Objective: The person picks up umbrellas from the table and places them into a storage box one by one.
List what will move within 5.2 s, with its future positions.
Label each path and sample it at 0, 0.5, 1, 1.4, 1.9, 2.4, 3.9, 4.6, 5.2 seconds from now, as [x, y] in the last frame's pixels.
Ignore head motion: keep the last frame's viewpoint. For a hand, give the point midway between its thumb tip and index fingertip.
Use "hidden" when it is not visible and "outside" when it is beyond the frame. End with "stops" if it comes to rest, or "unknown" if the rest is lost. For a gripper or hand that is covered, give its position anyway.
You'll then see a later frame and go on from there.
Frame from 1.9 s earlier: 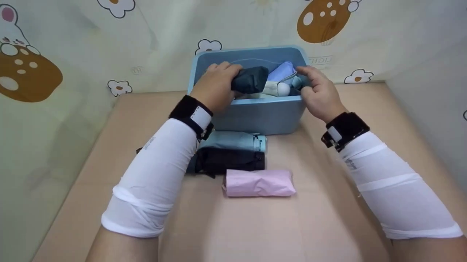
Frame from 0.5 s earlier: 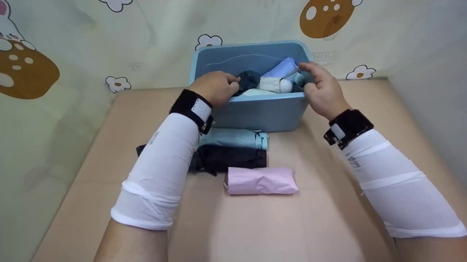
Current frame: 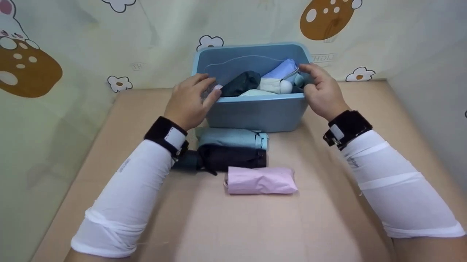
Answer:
dark teal folded umbrella: [182, 161] [182, 161] [175, 160] [176, 159] [173, 161] [169, 147] [250, 70] [238, 71] [242, 76]
left hand: [215, 87] [190, 125] [182, 160] [177, 162] [172, 163] [171, 152] [249, 74] [236, 73] [236, 79]

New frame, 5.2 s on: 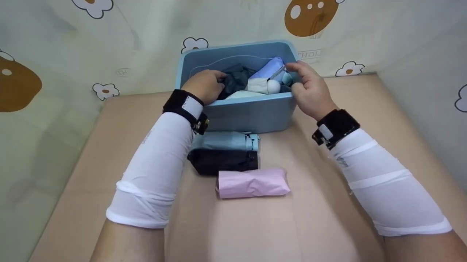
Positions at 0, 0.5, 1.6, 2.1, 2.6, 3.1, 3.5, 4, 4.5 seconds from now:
dark teal folded umbrella: [227, 79] [228, 77] [216, 82] stops
pink folded umbrella: [252, 183] [252, 183] [252, 183] [252, 183] [253, 183] [253, 183] [253, 184] [257, 193] [258, 199]
left hand: [222, 81] [222, 79] [243, 130] [256, 169] [254, 181] [252, 185] [253, 185] [254, 191] [253, 197]

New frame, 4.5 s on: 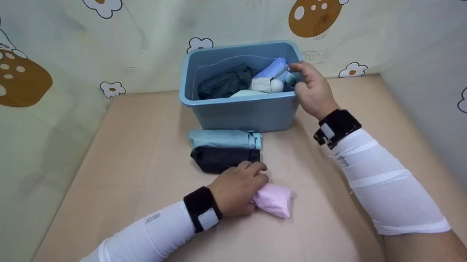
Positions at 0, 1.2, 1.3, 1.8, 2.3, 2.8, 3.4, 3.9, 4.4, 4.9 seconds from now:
pink folded umbrella: [260, 196] [241, 73] [235, 76] [228, 80] [226, 81] [226, 82] [228, 85] stops
left hand: [255, 194] [243, 76] [237, 78] [227, 82] [224, 84] [233, 81] [238, 84] [241, 85] [240, 88] [238, 83]

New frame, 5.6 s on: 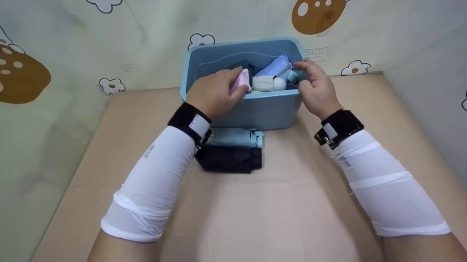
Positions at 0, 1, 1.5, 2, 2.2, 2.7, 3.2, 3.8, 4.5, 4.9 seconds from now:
left hand: [243, 79] [251, 105] [259, 131] [253, 147] [252, 150] [252, 156] unknown

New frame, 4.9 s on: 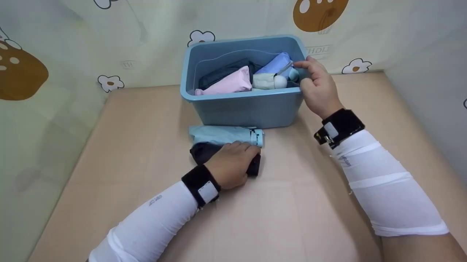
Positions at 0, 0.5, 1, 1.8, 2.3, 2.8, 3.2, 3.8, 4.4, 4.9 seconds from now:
black folded umbrella: [225, 159] [224, 157] [227, 151] [236, 132] [227, 74] [221, 53] [225, 63] [227, 65] [228, 63] [226, 66]
left hand: [249, 162] [250, 160] [249, 151] [245, 122] [238, 70] [242, 50] [231, 60] [230, 51] [236, 63] [257, 110]

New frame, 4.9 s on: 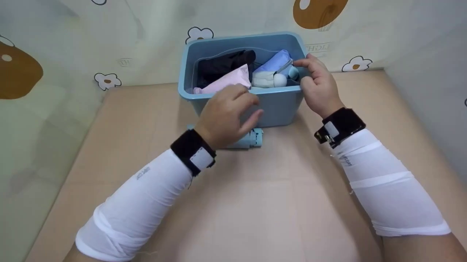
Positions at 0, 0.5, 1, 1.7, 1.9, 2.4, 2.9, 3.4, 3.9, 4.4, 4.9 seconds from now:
light blue folded umbrella: [231, 141] [227, 137] [227, 136] [226, 143] [226, 145] [226, 146] stops
left hand: [256, 109] [243, 138] [230, 138] [229, 145] [231, 148] [235, 147] [233, 149] [232, 152] [233, 147] [230, 145] [227, 150]

